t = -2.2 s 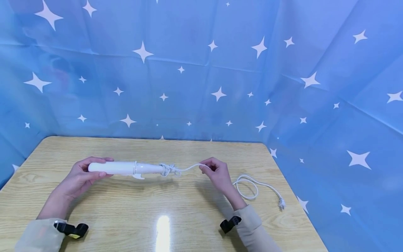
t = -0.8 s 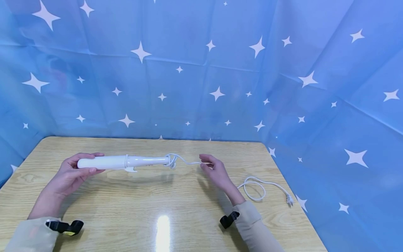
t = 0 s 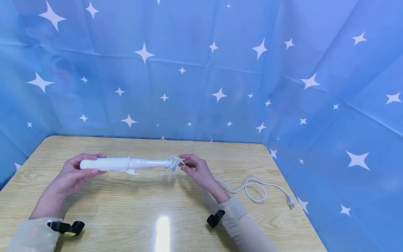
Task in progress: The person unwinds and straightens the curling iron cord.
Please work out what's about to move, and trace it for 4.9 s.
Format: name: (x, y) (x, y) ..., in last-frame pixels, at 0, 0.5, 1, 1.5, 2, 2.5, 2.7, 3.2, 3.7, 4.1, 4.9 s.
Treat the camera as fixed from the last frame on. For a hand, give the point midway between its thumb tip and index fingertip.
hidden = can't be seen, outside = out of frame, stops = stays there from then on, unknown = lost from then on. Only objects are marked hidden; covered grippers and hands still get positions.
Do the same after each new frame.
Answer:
white curling iron: (124, 164) (121, 165) (115, 162) (111, 160) (102, 159) (98, 159) (99, 159) (100, 161) (100, 162) (100, 161) (92, 164)
white power cord with plug: (230, 190) (230, 190) (231, 190) (232, 192) (233, 192) (226, 187) (223, 187) (223, 191) (221, 187) (222, 182) (220, 181)
left hand: (101, 164) (98, 165) (90, 164) (86, 161) (76, 161) (72, 162) (73, 162) (75, 162) (74, 163) (74, 162) (67, 163)
right hand: (185, 162) (188, 163) (193, 160) (194, 163) (201, 162) (201, 164) (196, 162) (176, 161) (176, 163) (179, 164) (180, 168)

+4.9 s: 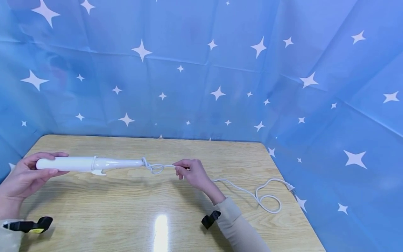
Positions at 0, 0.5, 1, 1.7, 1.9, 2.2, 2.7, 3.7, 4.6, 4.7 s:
white curling iron: (89, 164) (89, 163) (73, 161) (66, 160) (67, 160) (69, 160) (71, 159) (60, 163) stops
white power cord with plug: (219, 180) (219, 179) (229, 173) (219, 178) (216, 179) (216, 179) (214, 178) (209, 173) stops
left hand: (63, 164) (64, 163) (46, 164) (38, 164) (38, 164) (39, 164) (41, 162) (29, 162) (27, 158) (28, 158)
right hand: (179, 167) (183, 166) (199, 162) (186, 169) (178, 166) (163, 164) (155, 169) (167, 166) (169, 175) (169, 176)

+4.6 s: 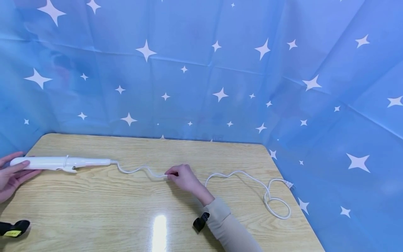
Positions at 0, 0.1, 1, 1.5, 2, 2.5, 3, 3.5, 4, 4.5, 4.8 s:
left hand: (29, 156) (30, 156) (33, 153) (31, 157) (39, 153) (60, 157) (74, 168) stops
right hand: (171, 176) (171, 177) (168, 180) (167, 182) (177, 176) (223, 166) (264, 166) (276, 183) (269, 183) (260, 173) (259, 171)

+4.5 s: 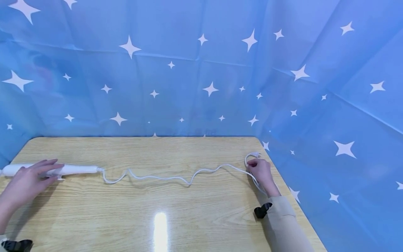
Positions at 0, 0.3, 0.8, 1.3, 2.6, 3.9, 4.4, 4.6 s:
right hand: (253, 165) (251, 163) (257, 167) (256, 181) (260, 182) (269, 173) (277, 166) (284, 163)

